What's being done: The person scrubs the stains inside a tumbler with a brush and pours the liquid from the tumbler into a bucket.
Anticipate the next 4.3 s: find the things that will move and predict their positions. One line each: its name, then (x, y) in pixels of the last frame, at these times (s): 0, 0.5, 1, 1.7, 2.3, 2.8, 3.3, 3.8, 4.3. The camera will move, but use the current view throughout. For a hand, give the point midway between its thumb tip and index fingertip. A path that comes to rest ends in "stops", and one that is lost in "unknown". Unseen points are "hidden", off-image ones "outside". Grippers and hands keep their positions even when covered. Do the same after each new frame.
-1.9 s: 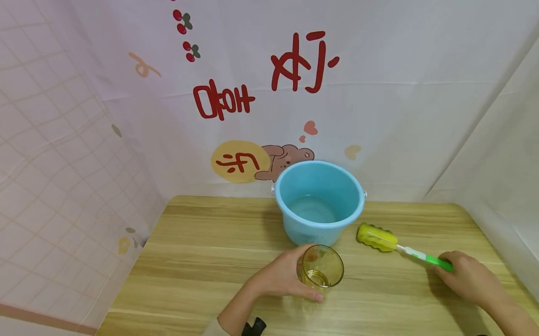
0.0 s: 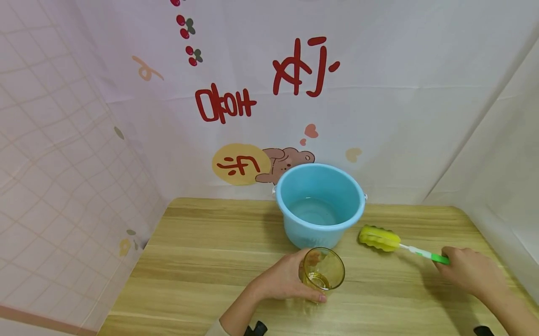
yellow sponge brush with green and white handle: (404, 246) (411, 242) (418, 234) (429, 227) (425, 228) (414, 233) (404, 242) (391, 247) (381, 254)
right hand: (448, 266) (454, 264) (465, 257) (475, 251) (470, 248) (464, 250) (453, 255) (445, 257) (434, 258)

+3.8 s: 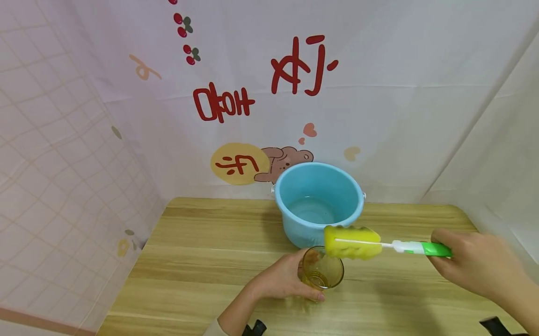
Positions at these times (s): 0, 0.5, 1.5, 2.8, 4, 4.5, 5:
yellow sponge brush with green and white handle: (390, 245) (380, 252) (358, 249) (337, 258) (322, 261) (328, 259) (333, 261)
right hand: (444, 255) (433, 256) (406, 238) (364, 237) (335, 231) (345, 234) (355, 237)

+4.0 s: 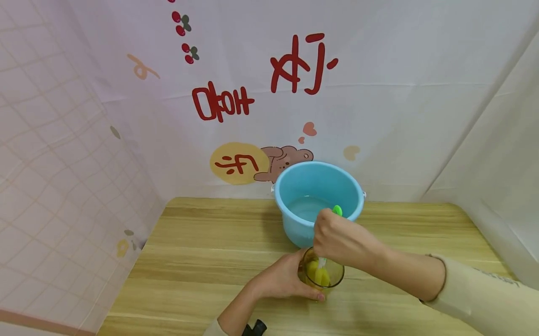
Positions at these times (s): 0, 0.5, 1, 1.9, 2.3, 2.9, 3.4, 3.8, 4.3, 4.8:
yellow sponge brush with green and white handle: (323, 261) (328, 259) (334, 261) (326, 268) (321, 269) (323, 254) (331, 253) (337, 256) (338, 261) (328, 260)
right hand: (335, 231) (345, 234) (356, 236) (354, 243) (339, 242) (339, 230) (357, 231) (366, 233) (373, 236) (358, 232)

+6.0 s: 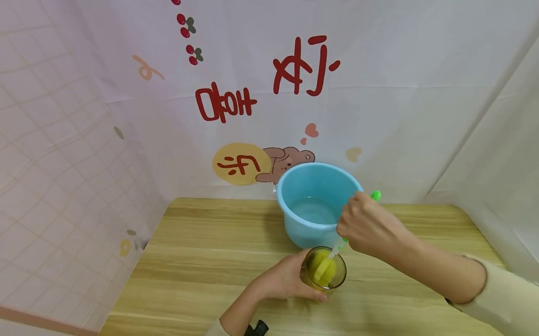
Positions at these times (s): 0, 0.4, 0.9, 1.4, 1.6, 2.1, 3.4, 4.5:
yellow sponge brush with green and white handle: (335, 251) (342, 255) (342, 259) (333, 257) (330, 253) (333, 248) (347, 252) (333, 246)
right hand: (366, 224) (376, 228) (379, 229) (370, 225) (366, 219) (367, 217) (388, 227) (367, 215)

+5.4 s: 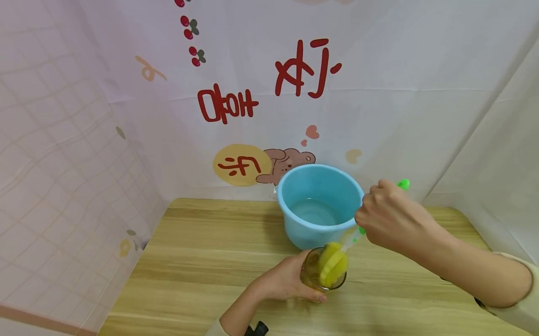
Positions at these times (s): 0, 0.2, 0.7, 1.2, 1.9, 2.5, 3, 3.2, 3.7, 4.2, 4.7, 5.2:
yellow sponge brush with green and white handle: (348, 244) (354, 246) (356, 251) (346, 250) (347, 239) (367, 245) (377, 251) (381, 253) (385, 256) (391, 260) (398, 263) (410, 261)
right hand: (389, 215) (395, 219) (402, 223) (394, 221) (394, 213) (418, 225) (440, 240) (442, 246) (446, 255) (447, 259) (454, 268) (461, 272)

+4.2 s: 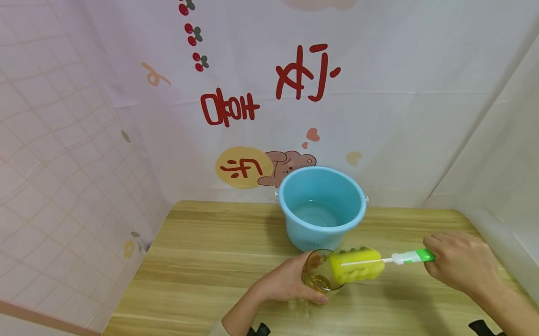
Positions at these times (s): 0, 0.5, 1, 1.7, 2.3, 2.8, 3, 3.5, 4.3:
yellow sponge brush with green and white handle: (391, 259) (399, 262) (411, 262) (419, 256) (416, 253) (411, 254) (408, 253) stops
right hand: (447, 258) (453, 267) (461, 272) (465, 272) (458, 272) (449, 273) (445, 274) (444, 274) (436, 271)

